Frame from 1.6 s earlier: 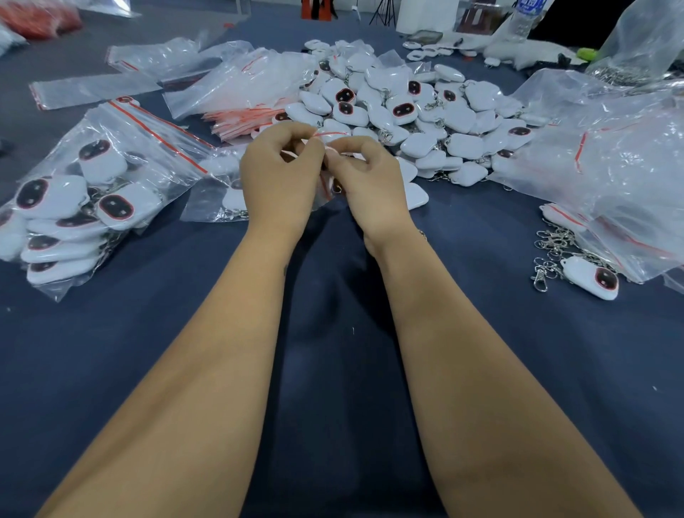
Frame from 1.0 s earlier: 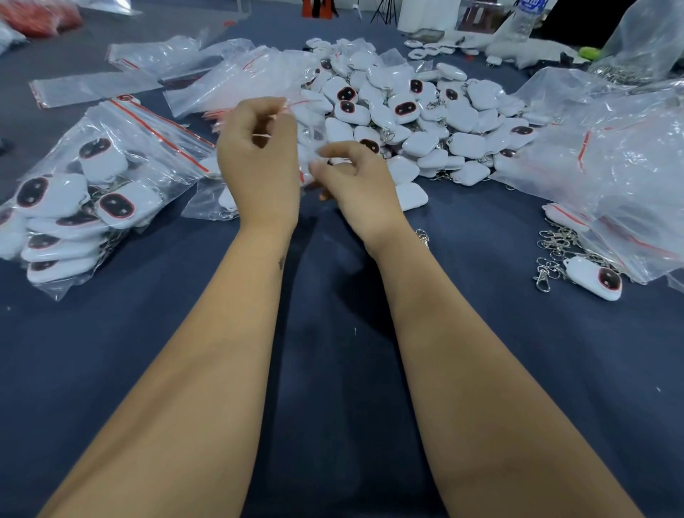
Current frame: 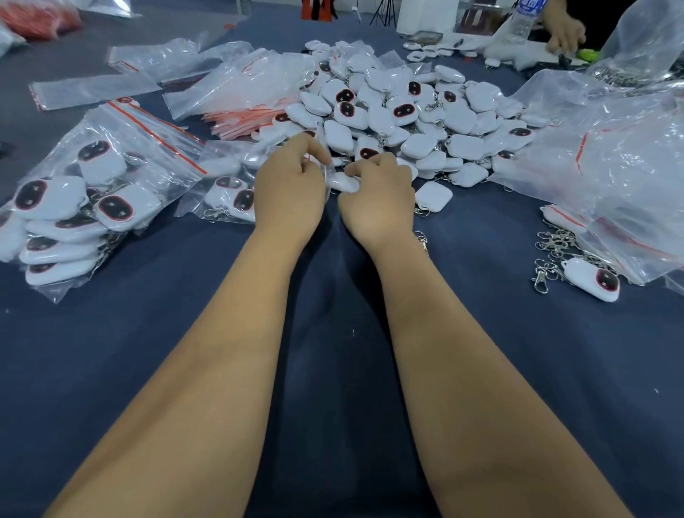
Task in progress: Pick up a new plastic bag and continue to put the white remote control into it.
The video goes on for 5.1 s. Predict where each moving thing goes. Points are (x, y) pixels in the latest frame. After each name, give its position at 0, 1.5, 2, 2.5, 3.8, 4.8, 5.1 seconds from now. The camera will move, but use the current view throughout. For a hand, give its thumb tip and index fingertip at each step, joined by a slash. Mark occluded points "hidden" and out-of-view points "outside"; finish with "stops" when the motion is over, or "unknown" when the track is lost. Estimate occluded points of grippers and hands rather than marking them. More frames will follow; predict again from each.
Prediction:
white keychain remote: (343, 182) (344, 163) (339, 167) (340, 167) (339, 169) (342, 145) hidden
left hand: (300, 175)/(329, 162) (314, 175)/(332, 164) (322, 170)/(326, 187) (326, 166)/(337, 174) (333, 170)/(333, 174) (308, 162)/(327, 156) (314, 145)/(325, 133)
right hand: (352, 191)/(348, 168) (337, 180)/(352, 154) (334, 184)/(343, 157) (344, 175)/(334, 158) (346, 184)/(332, 162) (346, 153)/(355, 145) (324, 168)/(313, 153)

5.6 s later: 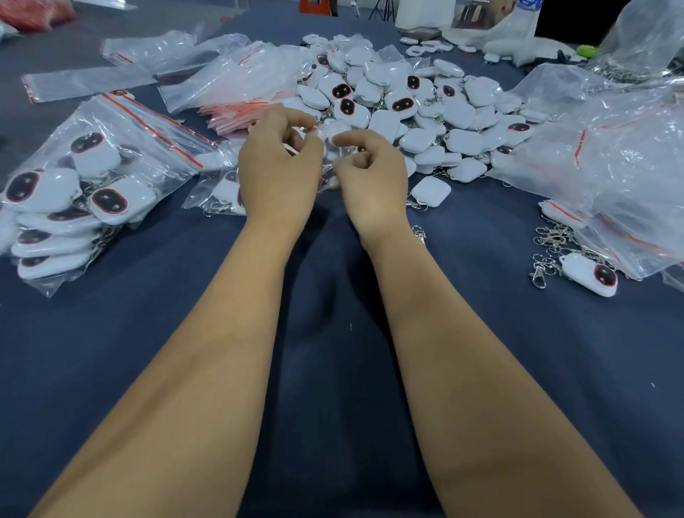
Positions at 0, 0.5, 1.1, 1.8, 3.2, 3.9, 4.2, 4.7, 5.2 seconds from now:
clear zip bag with red stripe: (232, 176) (262, 178) (261, 181) (247, 178) stops
white keychain remote: (384, 125) (384, 125) (380, 140) (358, 151) (337, 158) stops
left hand: (309, 138)/(317, 121) (342, 191)/(344, 181) (341, 222)/(323, 170) (311, 172)/(326, 175) (331, 149)/(337, 152) (331, 152)/(337, 157) (329, 154)/(337, 158) (332, 156)/(341, 156) (316, 158)/(328, 136)
right hand: (345, 173)/(332, 145) (374, 179)/(383, 154) (379, 176)/(376, 161) (348, 167)/(356, 152) (341, 169)/(328, 155) (343, 161)/(330, 153) (339, 159)/(328, 153) (344, 160)/(332, 151) (344, 155)/(341, 151)

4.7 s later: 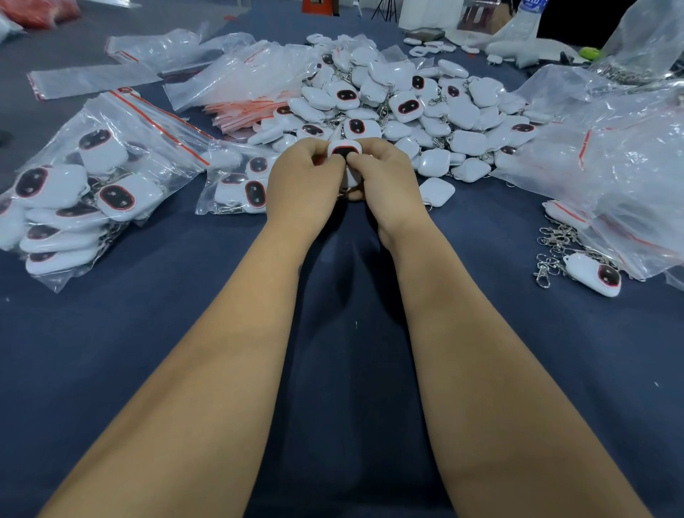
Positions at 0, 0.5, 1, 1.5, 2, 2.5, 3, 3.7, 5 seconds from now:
white keychain remote: (345, 161) (346, 158) (372, 123) (348, 162) hidden hidden hidden hidden hidden
white keychain remote: hidden hidden hidden hidden (371, 161) (375, 166) (365, 148) (359, 150) (343, 165)
left hand: (338, 155)/(347, 156) (322, 157)/(334, 135) (330, 156)/(334, 143) (321, 136)/(326, 112) (316, 134)/(331, 119) (309, 174)/(323, 168) (316, 172)/(337, 170) (327, 161)/(324, 138) (329, 159)/(333, 173)
right hand: (350, 159)/(338, 150) (350, 155)/(347, 150) (358, 135)/(369, 120) (331, 153)/(318, 150) (384, 181)/(380, 129) (370, 182)/(382, 149) (375, 169)/(361, 140) (352, 170)/(347, 145) (342, 169)/(329, 161)

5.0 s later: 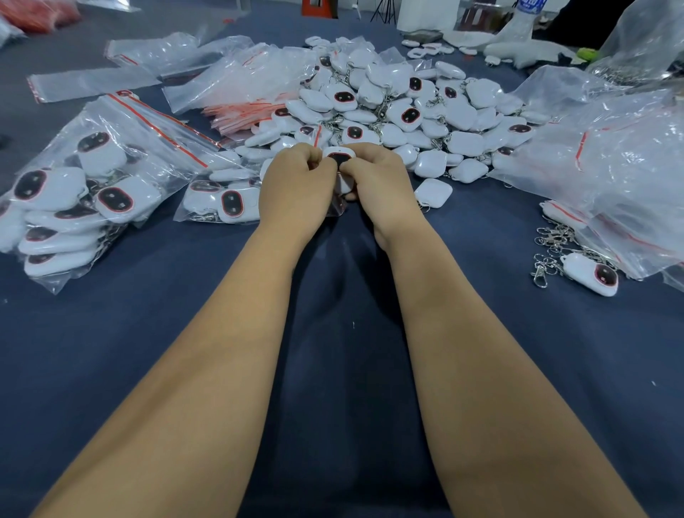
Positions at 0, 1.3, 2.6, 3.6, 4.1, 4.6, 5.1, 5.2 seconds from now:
clear zip bag with red stripe: (248, 189) (247, 189) (244, 190) (234, 195) (238, 191) stops
white keychain remote: hidden hidden hidden (335, 175) (352, 153) (342, 159) stops
left hand: (326, 160)/(330, 174) (326, 153)/(332, 172) (315, 148)/(333, 136) (293, 166)/(307, 164) (305, 158)/(329, 151) (314, 157)/(327, 152) (326, 154)/(331, 169) (327, 154)/(330, 164)
right hand: (340, 169)/(326, 162) (348, 163)/(345, 158) (330, 177)/(306, 173) (345, 186)/(331, 159) (371, 141)/(354, 152) (335, 170)/(339, 148) (343, 175)/(333, 150) (342, 170)/(331, 151)

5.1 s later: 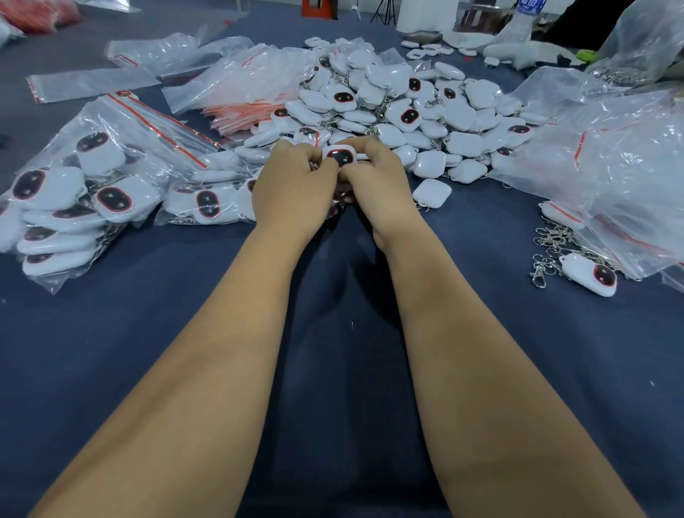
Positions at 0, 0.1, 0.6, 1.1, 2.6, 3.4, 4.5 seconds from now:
white keychain remote: (356, 140) (356, 140) (356, 140) (356, 140) (356, 140) (367, 174) (346, 163)
left hand: (325, 155)/(331, 170) (326, 155)/(329, 165) (327, 158)/(326, 171) (324, 158)/(323, 168) (319, 161)/(333, 150) (362, 131)/(364, 115) (335, 152)/(347, 129)
right hand: (342, 176)/(332, 151) (341, 171)/(330, 152) (342, 177)/(328, 156) (343, 176)/(327, 155) (372, 165)/(353, 148) (359, 177)/(373, 148) (339, 173)/(349, 148)

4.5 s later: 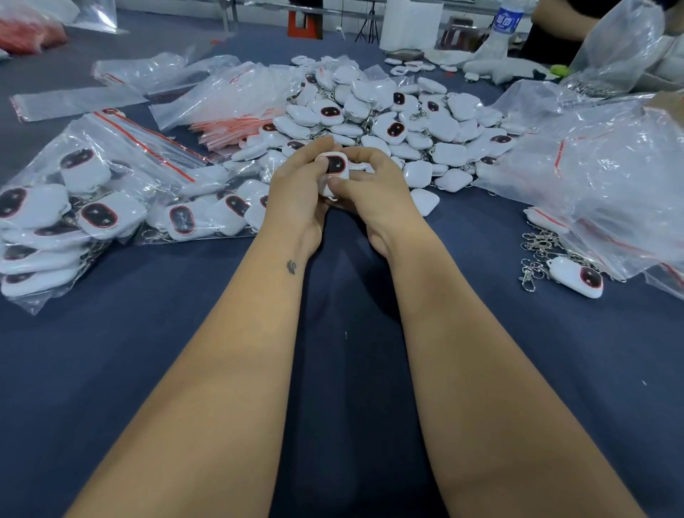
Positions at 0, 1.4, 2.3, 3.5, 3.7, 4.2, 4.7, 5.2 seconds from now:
clear zip bag with red stripe: (227, 207) (227, 207) (207, 208) (226, 205) stops
white keychain remote: (333, 173) (335, 172) (331, 145) hidden hidden hidden hidden hidden
white keychain remote: hidden hidden (325, 185) (330, 184) (332, 183) (321, 158) (333, 166) (332, 166)
left hand: (323, 164)/(334, 141) (336, 175)/(347, 155) (287, 162)/(279, 173) (290, 143)/(301, 138) (296, 149)/(309, 142) (316, 165)/(327, 139) (325, 166)/(334, 138) (325, 172)/(333, 136)
right hand: (327, 185)/(336, 160) (337, 175)/(329, 161) (337, 151)/(347, 148) (327, 195)/(338, 183) (322, 187)/(331, 168) (321, 179)/(315, 148) (333, 186)/(326, 155) (336, 171)/(324, 156)

